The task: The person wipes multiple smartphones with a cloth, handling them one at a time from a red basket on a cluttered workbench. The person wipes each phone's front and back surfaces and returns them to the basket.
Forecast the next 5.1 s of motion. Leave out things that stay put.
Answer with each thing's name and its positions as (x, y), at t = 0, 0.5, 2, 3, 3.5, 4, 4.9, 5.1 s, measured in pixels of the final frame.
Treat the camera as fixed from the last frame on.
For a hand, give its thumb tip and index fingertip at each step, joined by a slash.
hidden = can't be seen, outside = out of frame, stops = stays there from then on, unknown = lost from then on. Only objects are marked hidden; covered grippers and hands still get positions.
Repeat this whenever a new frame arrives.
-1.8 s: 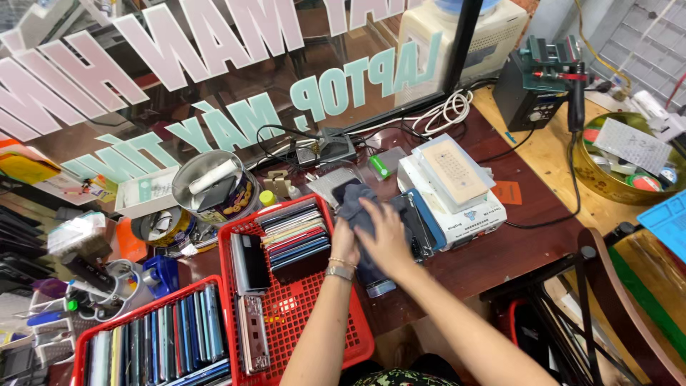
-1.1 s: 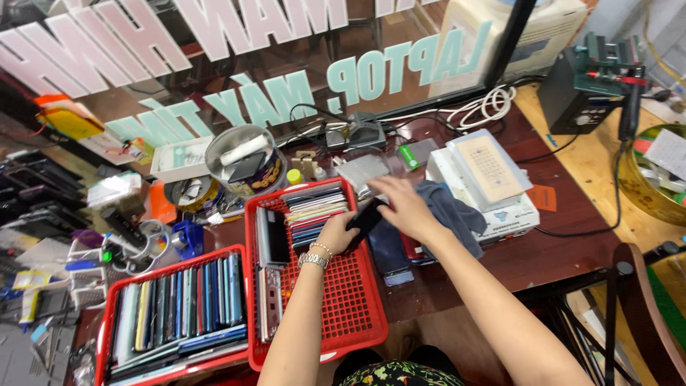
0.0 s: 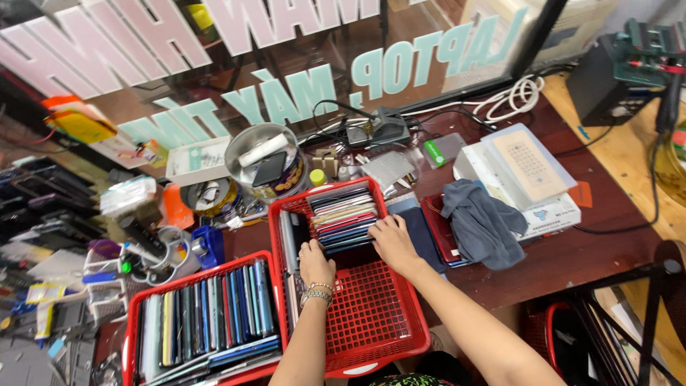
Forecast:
grey cloth: (482, 222) (471, 213) (503, 207) (475, 190) (446, 231) (429, 243) (428, 252) (428, 252)
glossy black phone back cover: hidden hidden (427, 211) (402, 208) (375, 223) (372, 230) (388, 220) (358, 221)
left hand: (329, 261)/(320, 249) (426, 217)/(418, 213) (448, 204)/(438, 202) (407, 212)/(412, 195) (360, 232)/(368, 213) (346, 235)/(366, 229) (384, 244)/(375, 223) (330, 237)/(343, 235)
right hand: (376, 240)/(372, 234) (461, 232)/(464, 190) (516, 199)/(519, 180) (470, 186)/(486, 161) (446, 223)/(454, 206) (425, 242)/(441, 215) (403, 218)/(398, 208) (398, 248)/(394, 245)

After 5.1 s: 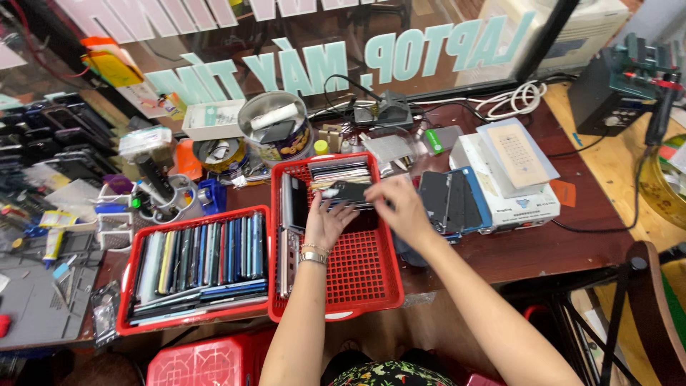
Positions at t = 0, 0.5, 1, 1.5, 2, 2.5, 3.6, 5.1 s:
grey cloth: (408, 249) (408, 249) (408, 249) (408, 249) (408, 249) (392, 200) (471, 199) (448, 199)
glossy black phone back cover: (349, 194) (340, 201) (324, 203) (347, 231) (344, 228) (331, 224) (331, 224) hidden
purple phone back cover: hidden hidden hidden hidden hidden hidden (433, 182) (391, 201)
left hand: (318, 195)/(332, 198) (313, 194)/(324, 181) (288, 193)/(304, 185) (316, 240)/(312, 226) (321, 234)/(323, 230) (359, 214)/(365, 214) (422, 186)/(431, 171) (362, 192)/(402, 202)
right hand: (375, 203)/(372, 199) (361, 243)/(354, 233) (344, 230)/(337, 220) (362, 214)/(357, 211) (361, 207)/(357, 199) (390, 221)/(404, 190) (485, 204)/(487, 180) (413, 185)/(409, 187)

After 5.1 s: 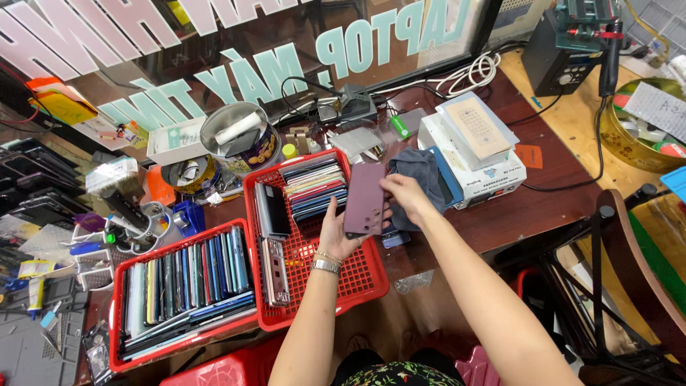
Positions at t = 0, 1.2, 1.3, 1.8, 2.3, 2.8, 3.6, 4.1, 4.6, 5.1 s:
purple phone back cover: (364, 198) (365, 189) (367, 184) (349, 203) (349, 201) (348, 199) (361, 182) (360, 180) (362, 183) (364, 183)
small black camera lens frame: (370, 223) (341, 223) (340, 225) (339, 229) (339, 227) (334, 226) (345, 211) stops
left hand: (333, 194)/(374, 198) (303, 210)/(333, 195) (295, 210)/(332, 191) (287, 212)/(328, 191) (287, 212)/(327, 193) (315, 208)/(329, 197) (332, 216)/(337, 206) (336, 219)/(335, 203) (335, 222)/(337, 210) (338, 222)/(338, 211)
right hand: (385, 179)/(382, 182) (385, 189)/(387, 185) (386, 189)/(387, 187) (367, 202)/(370, 190) (367, 200)/(371, 191) (357, 213)/(356, 203) (364, 201)/(365, 189) (363, 200)/(364, 190) (363, 202)/(365, 193) (365, 202)/(368, 194)

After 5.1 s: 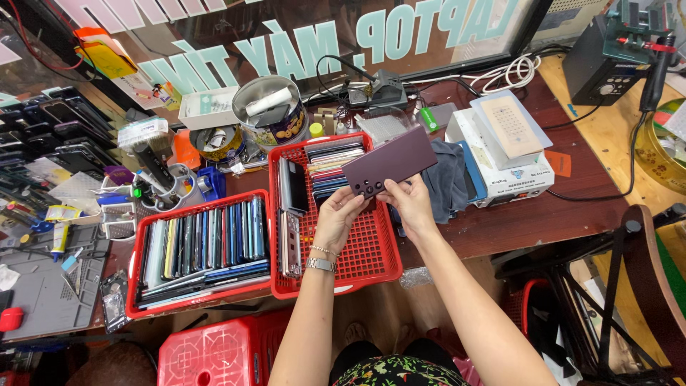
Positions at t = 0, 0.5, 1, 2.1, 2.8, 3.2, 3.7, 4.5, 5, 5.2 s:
purple phone back cover: (389, 162) (390, 164) (388, 161) (351, 168) (339, 171) (314, 175) (247, 177) (234, 179) (272, 177) (312, 187)
small black camera lens frame: (369, 188) (372, 190) (374, 188) (359, 199) (360, 197) (329, 184) (267, 177) (260, 179) stops
left hand: (359, 197)/(359, 187) (360, 196)/(359, 191) (363, 195)/(362, 190) (333, 195)/(342, 193) (324, 194)/(338, 185) (289, 196)/(295, 189) (223, 199)/(227, 191) (211, 187)/(213, 180) (228, 187)/(234, 179) (267, 190)/(274, 186)
right hand: (388, 180)/(391, 173) (390, 182)/(393, 174) (393, 179)/(395, 171) (368, 201)/(363, 191) (374, 201)/(371, 189) (341, 190)/(342, 181) (278, 179)/(279, 171) (248, 172)/(248, 173) (272, 132)/(269, 128) (314, 158)/(313, 148)

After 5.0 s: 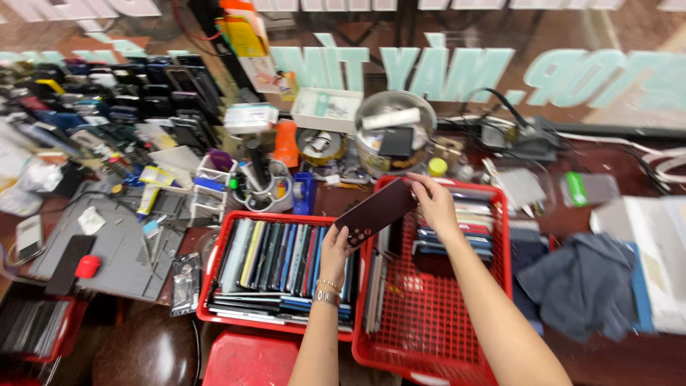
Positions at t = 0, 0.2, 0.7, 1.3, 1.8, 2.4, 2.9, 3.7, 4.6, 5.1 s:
grey cloth: (584, 284) (584, 284) (584, 284) (584, 284) (558, 275) outside (666, 353) (609, 295) (559, 298) (606, 295)
purple phone back cover: (376, 212) (419, 240) (454, 273) stops
blue phone back cover: hidden hidden hidden hidden hidden (618, 289) (631, 289) (606, 306) (507, 289) (484, 301)
left hand: (346, 228)/(351, 219) (386, 244)/(393, 240) (422, 273)/(417, 272) (422, 265)/(416, 255) (532, 279)/(530, 276) (593, 291)/(585, 285) (648, 307)/(609, 262) (600, 291)/(627, 310) (514, 267)/(531, 277) (478, 280)/(453, 271)
right hand: (414, 184)/(409, 177) (459, 231)/(458, 216) (503, 284)/(499, 276) (498, 279)/(497, 272) (586, 305)/(604, 287) outside outside (679, 319)/outside (630, 335)/(632, 314) (524, 316)/(515, 304)

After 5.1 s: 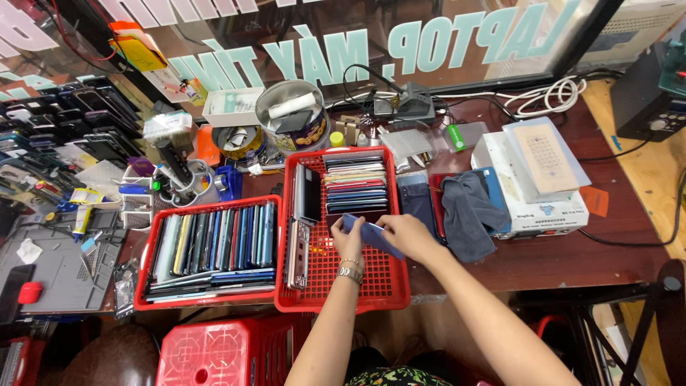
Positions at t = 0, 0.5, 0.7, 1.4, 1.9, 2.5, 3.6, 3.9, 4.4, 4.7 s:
purple phone back cover: (362, 217) (362, 217) (362, 217) (338, 204) (330, 206) (246, 206) (214, 180) (229, 181) (292, 205) (313, 210)
small black camera lens frame: (277, 189) (277, 189) (277, 189) (277, 189) (277, 189) (263, 178) (249, 151) (267, 154) (297, 174) (319, 182)
blue phone back cover: (373, 236) (354, 232) (353, 234) (360, 246) stops
left hand: (361, 218)/(346, 217) (325, 228)/(321, 219) (329, 225)/(327, 221) (308, 204)/(307, 201) (293, 205)/(293, 201) (211, 188)/(225, 179) (179, 158)/(214, 150) (197, 154)/(231, 147) (265, 164)/(295, 169) (294, 171)/(316, 169)
right hand: (382, 232)/(379, 226) (372, 224)/(367, 222) (371, 225)/(366, 222) (372, 233)/(371, 234) (355, 195)/(346, 191) (257, 174)/(258, 168) (237, 153)/(243, 144) (260, 149)/(260, 142) (300, 171)/(295, 167) (323, 182)/(320, 177)

